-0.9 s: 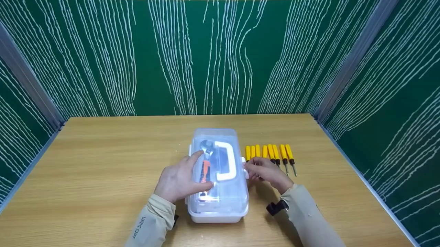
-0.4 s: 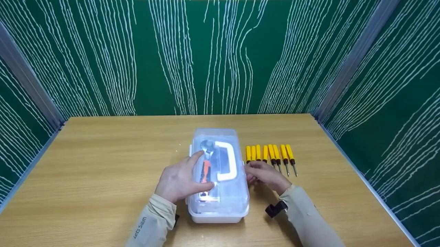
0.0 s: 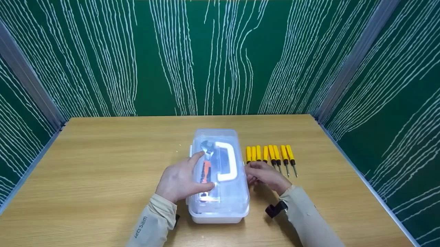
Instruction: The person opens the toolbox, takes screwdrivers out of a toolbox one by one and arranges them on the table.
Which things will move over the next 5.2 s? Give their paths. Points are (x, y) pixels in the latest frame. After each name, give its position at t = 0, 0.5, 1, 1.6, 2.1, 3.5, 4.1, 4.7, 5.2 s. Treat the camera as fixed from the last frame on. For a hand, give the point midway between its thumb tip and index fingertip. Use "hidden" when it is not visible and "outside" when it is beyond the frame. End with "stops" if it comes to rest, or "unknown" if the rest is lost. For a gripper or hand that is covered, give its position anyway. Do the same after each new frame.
left hand: (218, 167) (219, 167) (219, 167) (219, 166) (219, 167) (219, 166) (213, 166) (215, 182) (215, 185)
right hand: (251, 170) (251, 170) (253, 171) (252, 171) (255, 173) (251, 172) (250, 166) (248, 140) (244, 134)

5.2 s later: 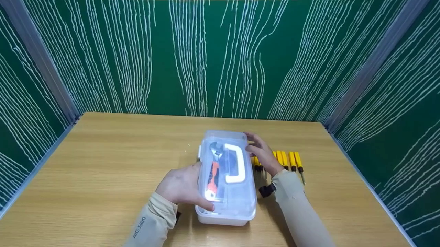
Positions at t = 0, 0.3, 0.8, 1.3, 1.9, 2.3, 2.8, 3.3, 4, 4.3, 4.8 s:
translucent plastic toolbox with white handle: (226, 177) (227, 177) (224, 177) (221, 177) (217, 176) (216, 176) (215, 176) (215, 174) (215, 173) (214, 169) (213, 166)
left hand: (223, 187) (223, 189) (219, 187) (212, 185) (200, 180) (204, 179) (202, 178) (195, 175) (200, 173) (192, 167) (189, 166)
right hand: (253, 138) (254, 139) (253, 140) (252, 141) (255, 145) (256, 142) (255, 144) (259, 146) (258, 150) stops

